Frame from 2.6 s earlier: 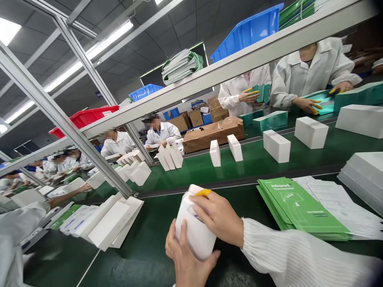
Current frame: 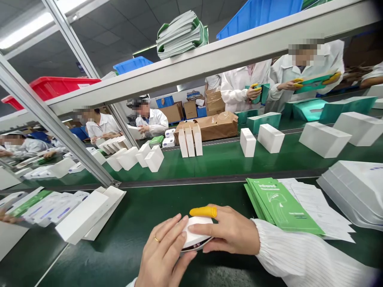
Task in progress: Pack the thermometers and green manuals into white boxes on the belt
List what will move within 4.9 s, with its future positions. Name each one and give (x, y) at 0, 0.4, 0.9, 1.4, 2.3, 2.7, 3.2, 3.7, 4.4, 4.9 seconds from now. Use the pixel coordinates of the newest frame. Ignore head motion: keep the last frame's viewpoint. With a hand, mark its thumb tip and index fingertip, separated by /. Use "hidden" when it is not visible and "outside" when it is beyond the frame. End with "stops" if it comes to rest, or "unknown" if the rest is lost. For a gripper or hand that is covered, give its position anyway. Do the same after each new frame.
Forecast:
thermometer in white tray: (194, 242) (195, 239) (196, 236) (183, 231) (185, 268) (191, 270) (190, 265) (188, 263) (184, 272) (184, 272)
white cardboard box: (195, 234) (197, 231) (196, 232) (194, 238) (207, 261) (211, 263) (220, 250) (216, 251) (212, 254) (211, 254)
red and blue battery pack: hidden hidden hidden hidden hidden hidden (182, 256) (177, 256) (182, 243) (184, 242)
left hand: (187, 251)/(189, 236) (187, 245)/(193, 229) (182, 237)/(191, 219) (171, 219)/(174, 203) (191, 268)/(192, 255) (189, 269)/(182, 256) (168, 264)/(164, 257) (179, 264)/(175, 248) (184, 246)/(184, 244) (182, 247)/(185, 242)
right hand: (206, 252)/(190, 227) (204, 249)/(190, 220) (204, 253)/(200, 195) (201, 283)/(211, 204) (219, 278)/(189, 244) (225, 282)/(194, 238) (232, 272)/(203, 228) (229, 279)/(196, 231) outside/(194, 231) outside/(194, 231)

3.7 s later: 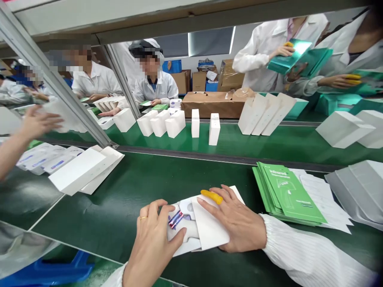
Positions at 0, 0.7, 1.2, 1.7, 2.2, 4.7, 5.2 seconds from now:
thermometer in white tray: (187, 226) (182, 233) (182, 233) (182, 233) (182, 233) hidden hidden
red and blue battery pack: (176, 219) (183, 209) (183, 208) hidden hidden hidden hidden
left hand: (177, 226)/(174, 212) (185, 212)/(184, 210) (182, 212)/(184, 209) (178, 207)/(179, 201) (183, 207)/(184, 194) unknown
right hand: (221, 242)/(198, 201) (221, 251)/(196, 200) stops

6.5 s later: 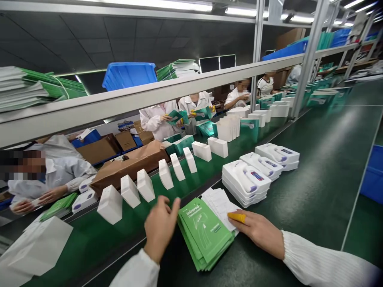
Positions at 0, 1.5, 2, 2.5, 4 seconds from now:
green manual: (203, 227) outside outside outside hidden
white paper leaflet: (223, 207) outside outside outside hidden
thermometer in white tray: hidden outside (36, 259) (64, 244) outside
left hand: (176, 201)/(168, 202) outside unknown
right hand: (239, 226)/(227, 218) outside (20, 280)/(41, 254) (51, 259)/(70, 233) (124, 278)/outside

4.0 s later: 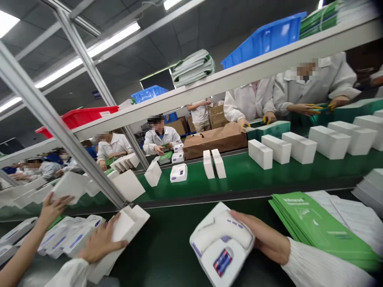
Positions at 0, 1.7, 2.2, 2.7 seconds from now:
thermometer in white tray: (221, 243) (224, 243) (182, 232) (205, 229)
white cardboard box: (112, 242) hidden (196, 249) (210, 239)
right hand: (230, 209)/(225, 220) (228, 212)/(226, 212) (184, 232)/(180, 217) (217, 210)/(207, 196)

